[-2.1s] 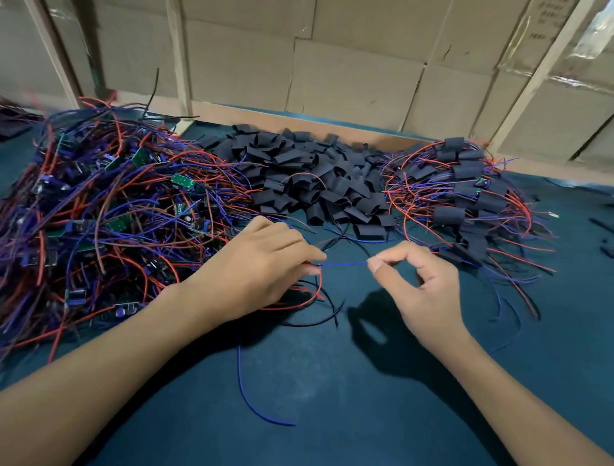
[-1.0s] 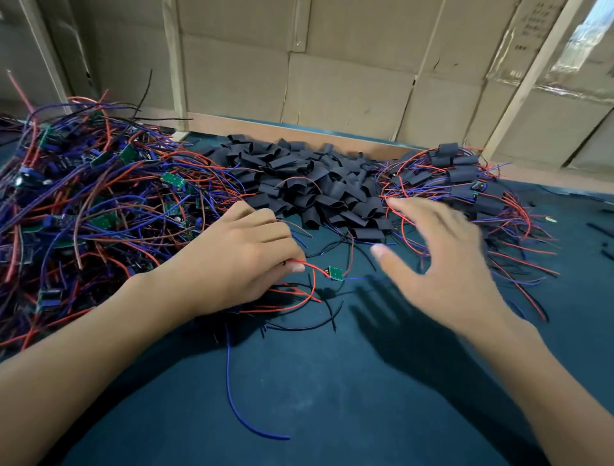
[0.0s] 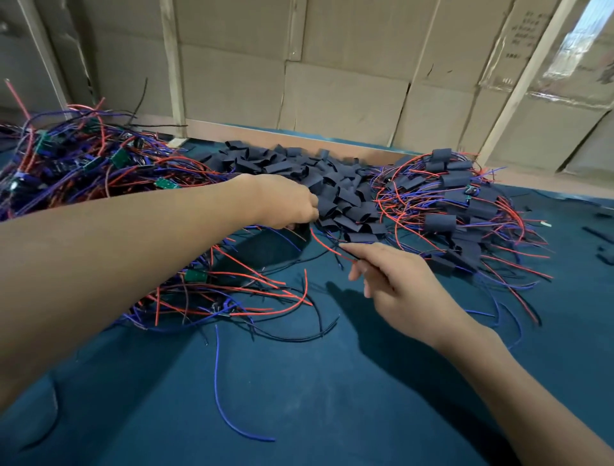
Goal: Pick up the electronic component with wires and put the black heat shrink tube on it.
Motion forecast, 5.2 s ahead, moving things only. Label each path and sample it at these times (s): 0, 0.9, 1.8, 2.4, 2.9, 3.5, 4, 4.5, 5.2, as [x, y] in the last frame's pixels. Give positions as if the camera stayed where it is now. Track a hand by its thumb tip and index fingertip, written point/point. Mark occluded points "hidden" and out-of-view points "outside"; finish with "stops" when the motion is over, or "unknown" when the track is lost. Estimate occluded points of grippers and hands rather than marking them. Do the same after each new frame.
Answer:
small circuit board with wires: [353, 258] [333, 271] [388, 255] [356, 241] [331, 249] [331, 264] [333, 265] [397, 239] hidden
black heat shrink tube: [302, 229] [298, 248] [273, 220] [286, 233] [310, 244] [320, 266] [321, 265] [403, 239] hidden
small circuit board with wires: [225, 307] [225, 307] [225, 307] [225, 307] [225, 307] [225, 307] [225, 307] [225, 307] [311, 277]
left hand: [295, 213]/[308, 212] [300, 266]/[298, 229] [273, 227]/[263, 205] [284, 224]/[276, 225] [309, 247]/[304, 224] [315, 263]/[315, 244] [313, 267]/[319, 240] [287, 252]/[287, 225] [308, 284]/[299, 280]
right hand: [375, 267]/[348, 251] [340, 269]/[349, 307] [352, 253]/[380, 257] [348, 254]/[359, 224] [333, 266]/[325, 273] [332, 270]/[337, 281] [344, 261]/[345, 276] [410, 238]/[410, 242] [319, 281]/[314, 275]

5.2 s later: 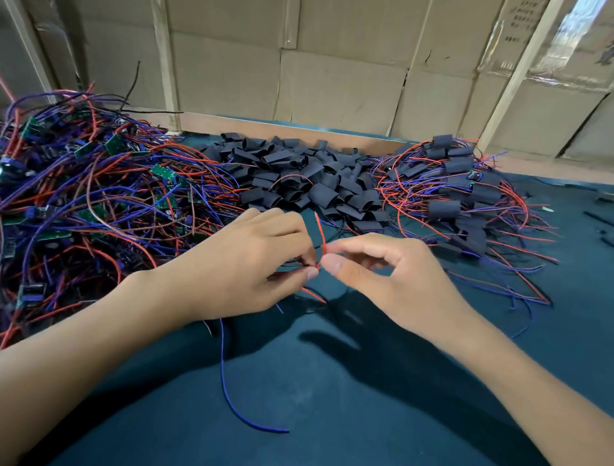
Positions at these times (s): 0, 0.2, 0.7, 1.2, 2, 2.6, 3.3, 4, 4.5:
small circuit board with wires: [317, 263] [320, 274] [309, 283] [315, 281] [377, 294] [397, 295] [407, 234] [378, 232] [352, 238]
black heat shrink tube: hidden hidden hidden hidden hidden hidden [278, 201] [316, 225] [303, 219]
left hand: [315, 269]/[306, 266] [321, 282]/[318, 271] [294, 273]/[289, 273] [290, 275]/[290, 275] [289, 247]/[289, 242] [285, 168]/[288, 182] [274, 216]/[281, 188] [322, 242]/[320, 208] [314, 237]/[307, 199]
right hand: [328, 263]/[322, 259] [341, 248]/[336, 253] [380, 247]/[402, 207] [342, 296]/[337, 285] [366, 299]/[359, 273] [386, 297]/[372, 283] [406, 243]/[388, 230] [387, 219]/[362, 247] [362, 234]/[354, 249]

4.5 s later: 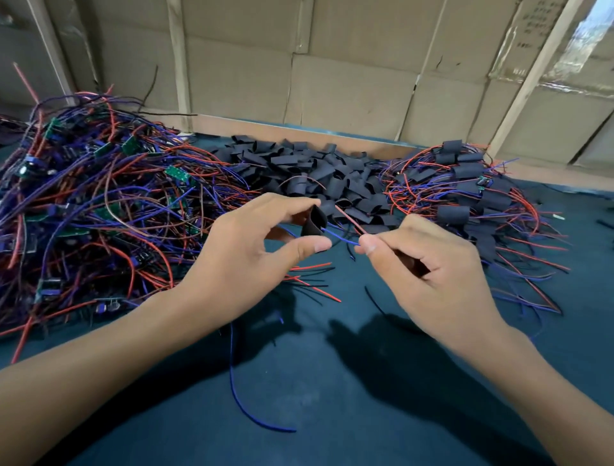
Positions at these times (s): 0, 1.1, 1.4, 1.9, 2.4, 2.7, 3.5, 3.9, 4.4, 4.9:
small circuit board with wires: [363, 242] [352, 256] [340, 270] [341, 261] [360, 272] [385, 239] [338, 251] [342, 260] [417, 215] hidden
black heat shrink tube: [314, 222] [304, 231] [311, 242] [324, 259] [277, 217] [280, 218] [324, 252] [332, 269] [418, 214] hidden
small circuit board with wires: [222, 269] [222, 269] [222, 269] [222, 269] [222, 269] [222, 269] [222, 269] [222, 269] [222, 269] [300, 268]
left hand: [324, 240]/[318, 202] [319, 249]/[313, 204] [320, 258]/[324, 250] [325, 265]/[325, 234] [276, 208]/[276, 209] [291, 222]/[285, 193] [320, 257]/[321, 222] [333, 270]/[336, 232] [305, 287]/[315, 247] [309, 269]/[306, 268]
right hand: [372, 238]/[364, 253] [358, 256]/[356, 269] [353, 262]/[340, 273] [348, 258]/[361, 280] [350, 280]/[345, 272] [372, 244]/[381, 231] [341, 273]/[349, 259] [337, 267]/[350, 258] [427, 226]/[432, 210] [349, 265]/[346, 242]

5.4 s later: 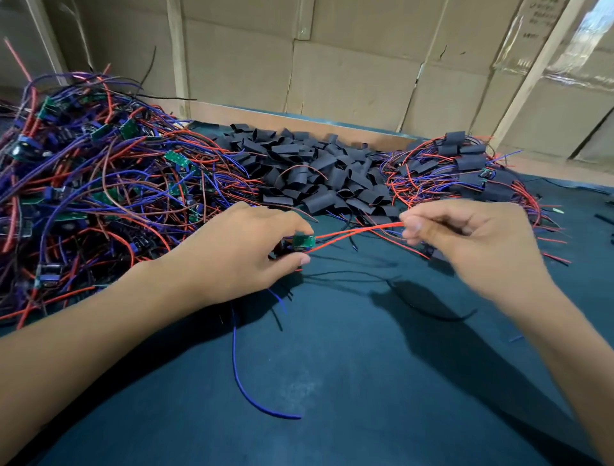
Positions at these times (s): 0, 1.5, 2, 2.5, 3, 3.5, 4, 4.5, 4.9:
small circuit board with wires: [303, 240] [369, 244] [395, 221] [400, 216] [394, 214] [363, 225] [343, 262] [336, 271] [336, 272]
black heat shrink tube: hidden hidden hidden [336, 225] [320, 224] [291, 233] [289, 233] [290, 233] [294, 239]
left hand: [311, 257]/[313, 230] [345, 181]/[349, 185] [328, 207]/[325, 187] [342, 233]/[330, 218] [325, 234]/[317, 224] [339, 254]/[280, 246] [338, 255]/[287, 242] [341, 253]/[279, 243] [323, 244]/[285, 243]
right hand: [407, 221]/[405, 217] [368, 243]/[358, 254] [398, 216]/[393, 233] [406, 211]/[399, 230] [399, 212]/[389, 222] [376, 228]/[363, 219] [352, 262]/[346, 254] [353, 270]/[351, 264] [351, 266]/[352, 261]

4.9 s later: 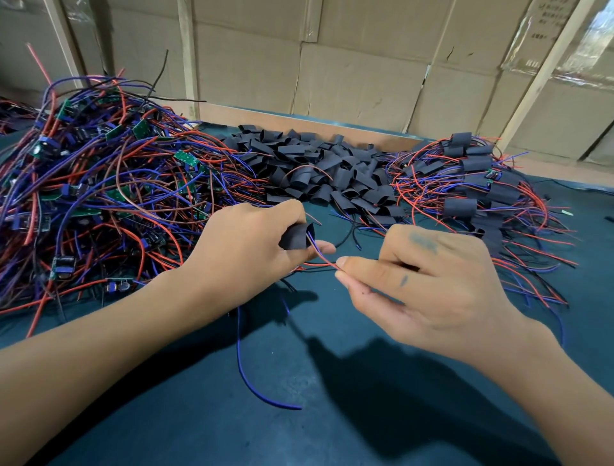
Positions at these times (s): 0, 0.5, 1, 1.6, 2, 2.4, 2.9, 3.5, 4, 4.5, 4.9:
small circuit board with wires: [337, 267] [372, 258] [349, 238] [331, 251] [336, 256] [349, 242] [337, 259] [355, 232] hidden hidden hidden
black heat shrink tube: [297, 236] [308, 250] [291, 236] [312, 249] [321, 255] [313, 250] [321, 261] [356, 231] hidden hidden hidden
small circuit board with wires: [292, 262] [292, 262] [292, 262] hidden hidden hidden hidden hidden [293, 265] [329, 246] [358, 258]
left hand: [326, 241]/[288, 240] [318, 235]/[298, 243] [316, 228]/[276, 230] [345, 258]/[291, 242] [354, 265]/[296, 252] [348, 277]/[291, 246] [360, 291]/[306, 264] [334, 274]/[333, 202] [292, 273]/[316, 248] [315, 259]/[330, 203] [321, 251]/[325, 248]
right hand: [352, 262]/[354, 258] [350, 276]/[350, 255] [362, 252]/[358, 239] [346, 259]/[335, 251] [353, 259]/[343, 256] [372, 255]/[371, 255] [346, 257]/[350, 268] [370, 236]/[380, 227] [464, 239]/[464, 216] [355, 257]/[352, 258] [341, 266]/[338, 245]

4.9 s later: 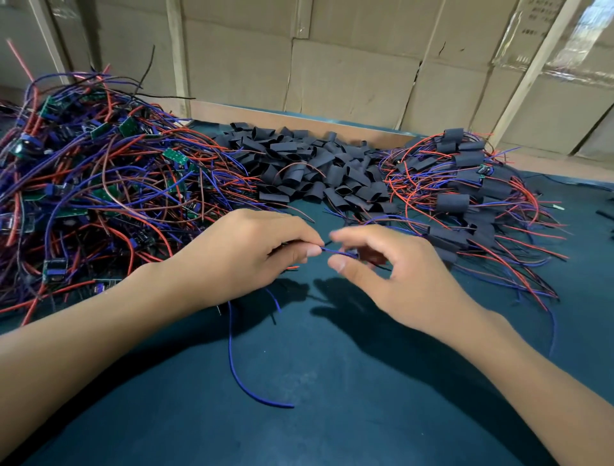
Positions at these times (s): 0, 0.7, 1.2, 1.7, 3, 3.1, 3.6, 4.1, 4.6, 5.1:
small circuit board with wires: [351, 254] [379, 253] [401, 248] [431, 232] [391, 220] [395, 212] [382, 230] [377, 261] [346, 228] [336, 237]
black heat shrink tube: hidden hidden [296, 191] [309, 223] [300, 215] [299, 215] [297, 210] [316, 233] [295, 220] [319, 237]
left hand: [314, 247]/[317, 244] [284, 202]/[279, 198] [301, 209]/[303, 177] [311, 238]/[318, 194] [306, 228]/[305, 190] [306, 231]/[305, 192] [304, 223]/[301, 184] [302, 226]/[309, 221] [302, 225]/[304, 191] [316, 238]/[326, 207]
right hand: [334, 262]/[331, 241] [351, 251]/[356, 264] [365, 239]/[371, 249] [379, 228]/[399, 248] [393, 208]/[406, 242] [399, 203]/[409, 234] [384, 225]/[398, 250] [328, 262]/[332, 235] [353, 239]/[356, 229] [352, 244]/[345, 236]

